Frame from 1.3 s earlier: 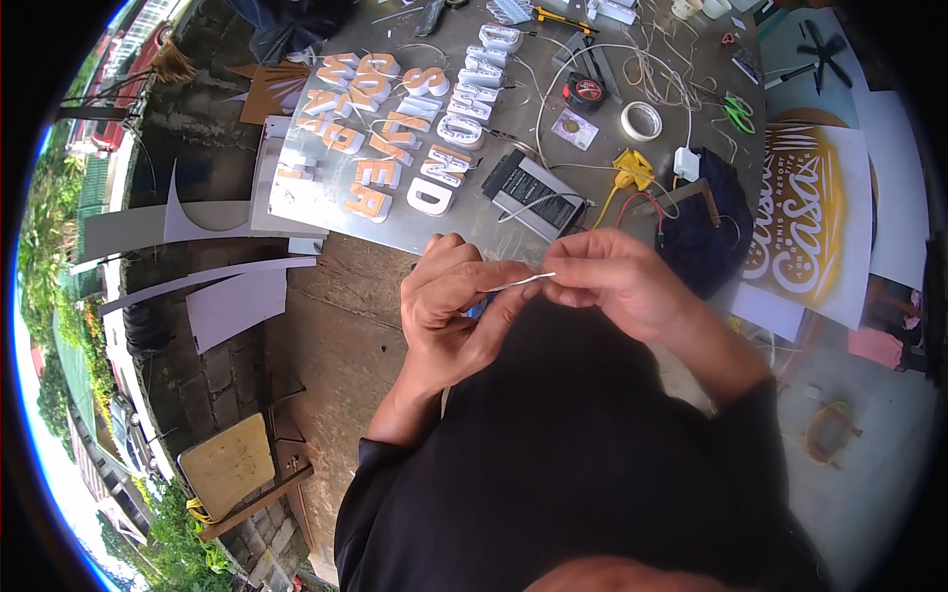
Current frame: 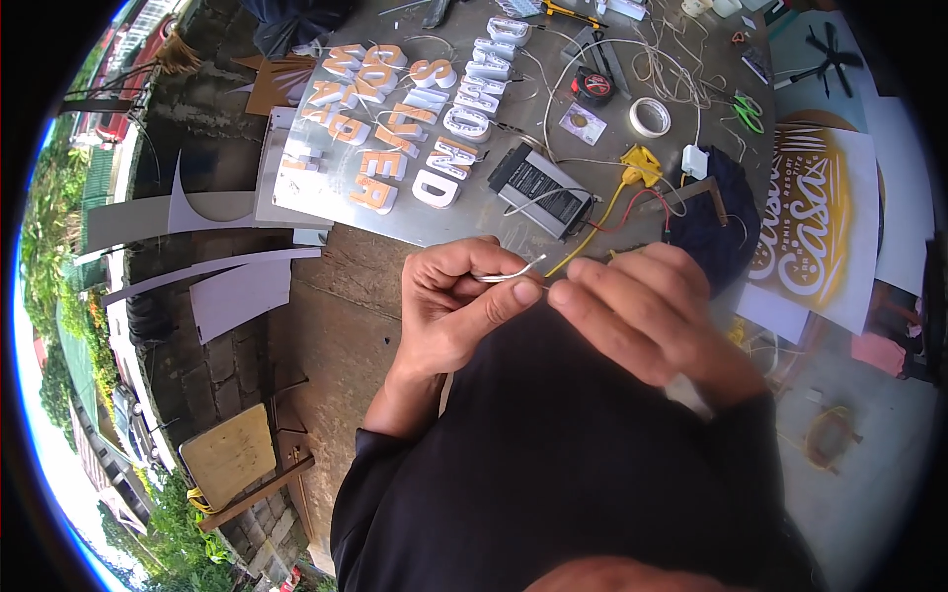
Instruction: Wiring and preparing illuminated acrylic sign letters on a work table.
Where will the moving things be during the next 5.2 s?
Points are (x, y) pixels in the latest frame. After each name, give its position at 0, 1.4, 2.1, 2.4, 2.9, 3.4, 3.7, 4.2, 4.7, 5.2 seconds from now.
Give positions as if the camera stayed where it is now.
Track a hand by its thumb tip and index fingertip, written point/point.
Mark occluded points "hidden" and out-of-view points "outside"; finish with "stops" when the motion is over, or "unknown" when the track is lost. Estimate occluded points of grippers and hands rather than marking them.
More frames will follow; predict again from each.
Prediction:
short white wire piece: (515, 274) (543, 277) (545, 314) (551, 298) (559, 280) (553, 308) (558, 274) (522, 311) (558, 280) (518, 293)
left hand: (529, 287)/(528, 274) (547, 287)/(539, 271) (550, 317)/(543, 309) (548, 311)/(540, 297) (534, 290)/(541, 279) (548, 319)/(547, 307) (533, 294)/(547, 278) (538, 325)/(534, 311) (535, 291)/(546, 274) (528, 310)/(525, 294)
right hand: (573, 295)/(570, 280) (576, 268)/(566, 281) (592, 307)/(580, 298) (575, 306)/(575, 298) (584, 273)/(592, 272) (584, 303)/(579, 299) (574, 283)/(582, 281) (587, 319)/(575, 301) (571, 282)/(574, 278) (568, 313)/(554, 290)

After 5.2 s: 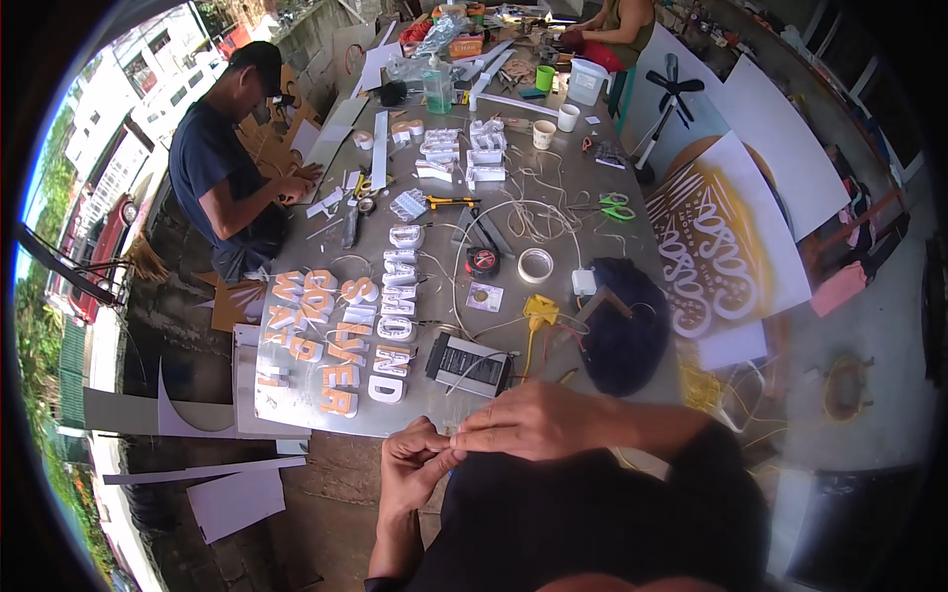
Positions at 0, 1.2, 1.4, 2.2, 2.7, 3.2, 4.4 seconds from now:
short white wire piece: (450, 443) (384, 486) (389, 458) (394, 508) (401, 454) (412, 456) (456, 439)
left hand: (466, 453)/(459, 443) (444, 487)/(437, 474) (397, 469)/(395, 463) (368, 497)/(372, 488) (397, 452)/(402, 445) (402, 452)/(403, 447) (406, 427)/(412, 424)
right hand: (486, 443)/(466, 431) (454, 450)/(467, 464) (452, 461)/(466, 468) (435, 525)/(422, 510) (438, 469)/(427, 455) (443, 456)/(444, 453) (455, 443)/(452, 438)

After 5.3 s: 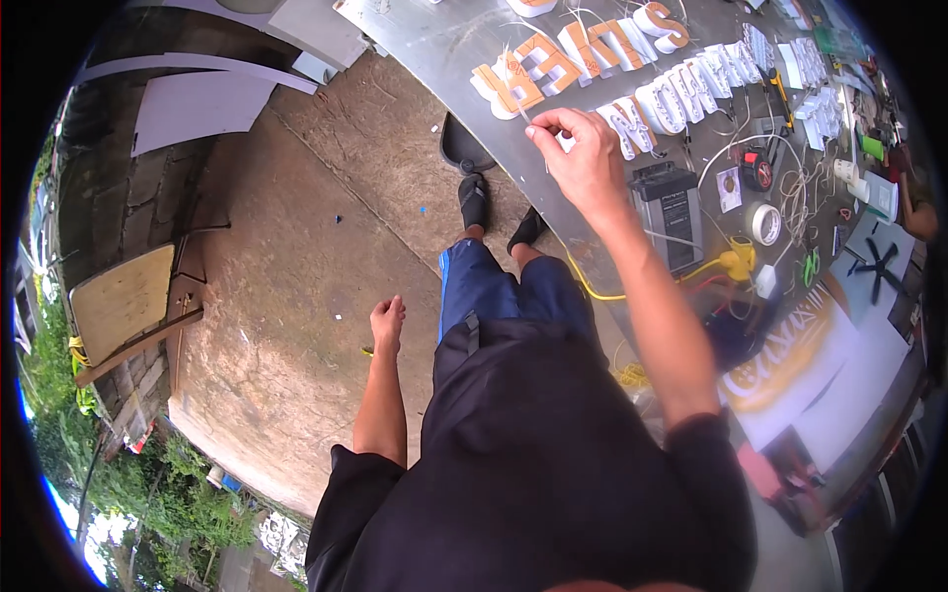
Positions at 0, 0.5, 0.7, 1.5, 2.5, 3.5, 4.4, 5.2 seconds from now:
short white wire piece: hidden hidden hidden hidden hidden (736, 378) (738, 338) (723, 375)
left hand: (402, 292)/(403, 297) (413, 246)/(417, 252) (421, 229)/(424, 234) (424, 210)/(424, 217) (489, 253)/(480, 243) (736, 370)/(738, 363) (734, 340)/(735, 337) (723, 351)/(728, 344)
right hand: (536, 132)/(544, 125) (540, 116)/(546, 110) (538, 117)/(548, 110) (661, 545)/(655, 536) (749, 330)/(754, 324) (744, 388)/(744, 379) outside (753, 378)/(757, 372)

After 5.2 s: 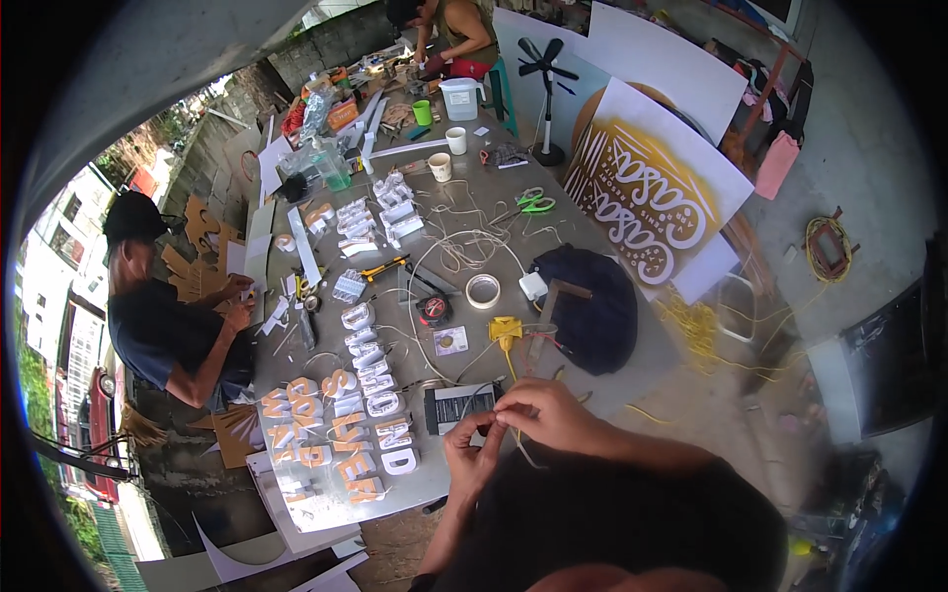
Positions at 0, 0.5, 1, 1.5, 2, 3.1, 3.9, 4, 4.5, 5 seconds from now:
short white wire piece: (512, 431) (502, 417) (495, 428) (473, 436) (469, 424) (472, 450) (480, 447) (477, 444) (469, 443) (457, 438)
left hand: (504, 421)/(500, 417) (484, 412)/(484, 410) (482, 423)/(483, 419) (470, 437)/(473, 436) (467, 438)/(467, 434) (473, 449)/(473, 443) (471, 448)/(475, 441) (471, 447)/(475, 440) (468, 447)/(473, 439) (458, 443)/(460, 439)
right hand: (504, 413)/(502, 406) (501, 411)/(497, 406) (495, 424)/(492, 415) (483, 442)/(479, 433) (480, 441)/(475, 435) (490, 450)/(486, 445) (482, 444)/(480, 441) (482, 442)/(480, 440) (478, 441)/(472, 437) (471, 438)/(469, 432)

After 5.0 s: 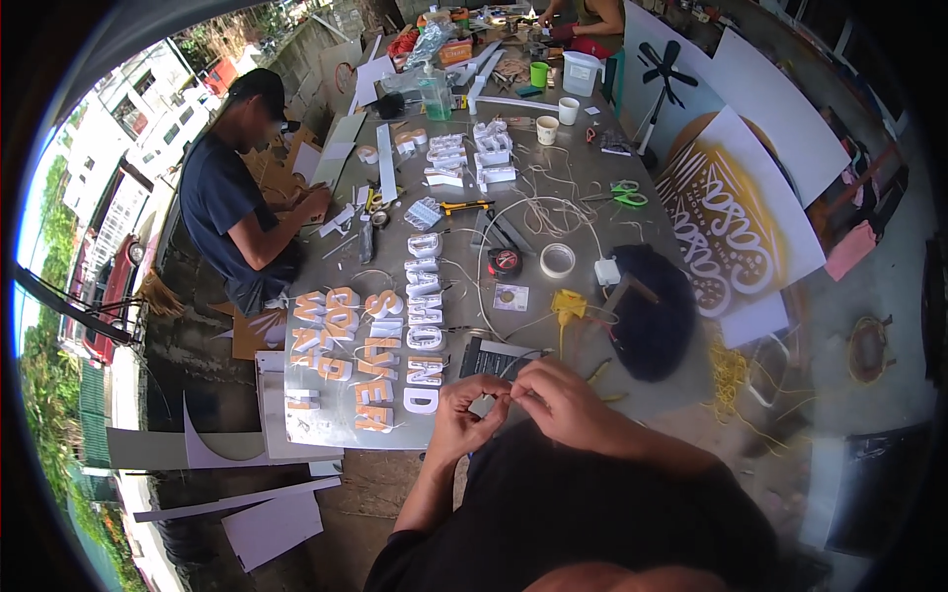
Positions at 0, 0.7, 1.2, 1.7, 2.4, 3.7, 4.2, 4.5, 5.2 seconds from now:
short white wire piece: (507, 394) (505, 394) (505, 399) (505, 394) (511, 395) (532, 469) (511, 472) (518, 430) (522, 424)
left hand: (503, 399)/(507, 395) (503, 399)/(508, 393) (504, 403)/(507, 397) (501, 397)/(503, 387) (503, 403)/(503, 396) (498, 433)/(499, 429) (487, 429)/(486, 424) (500, 408)/(497, 396) (492, 411)/(485, 404)
right hand: (522, 398)/(524, 391) (520, 400)/(518, 394) (517, 407)/(518, 401) (518, 400)/(517, 390) (524, 398)/(518, 395) (515, 443)/(508, 435) (502, 439)/(495, 431) (509, 402)/(513, 391) (506, 408)/(502, 396)

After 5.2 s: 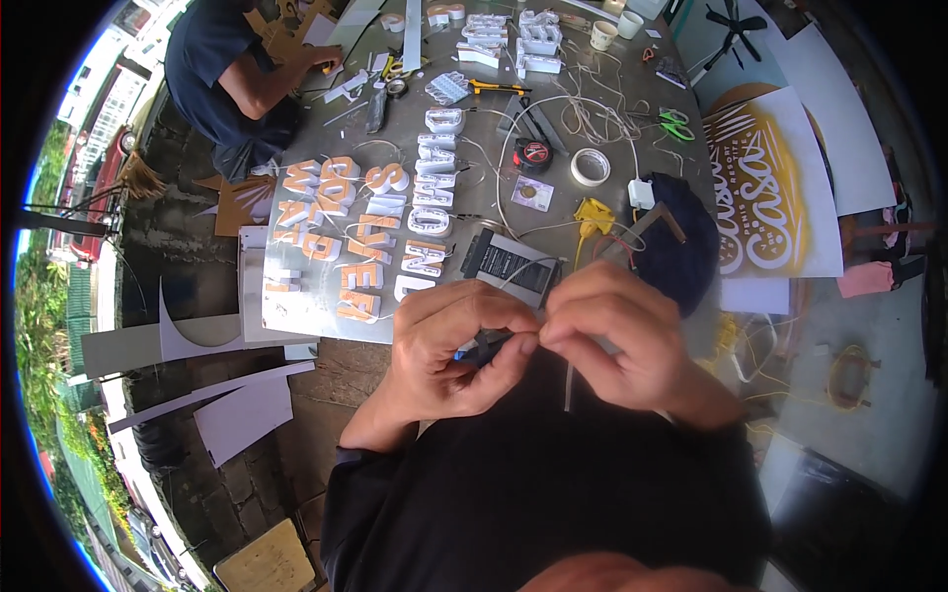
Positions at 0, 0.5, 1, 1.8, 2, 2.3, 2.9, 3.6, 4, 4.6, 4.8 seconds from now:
short white wire piece: (566, 363) (520, 342) (512, 341) (511, 344) (514, 342) (548, 366) (511, 347) (535, 363) (534, 394) (533, 393) (539, 372)
left hand: (528, 337)/(523, 327) (509, 334)/(509, 324) (507, 336)/(504, 327) (503, 337)/(502, 331) (505, 341)/(504, 336) (504, 348)/(505, 342) (506, 348)/(508, 342) (513, 337)/(504, 332) (521, 352)/(511, 347) (530, 360)/(526, 356) (534, 365)/(528, 355)
right hand: (547, 337)/(551, 323) (529, 341)/(532, 328) (526, 346)/(532, 336) (525, 347)/(529, 339) (526, 351)/(529, 343) (528, 358)/(531, 347) (524, 360)/(529, 349) (525, 356)/(528, 346) (530, 365)/(534, 356) (543, 374)/(541, 368) (547, 367)/(545, 361)

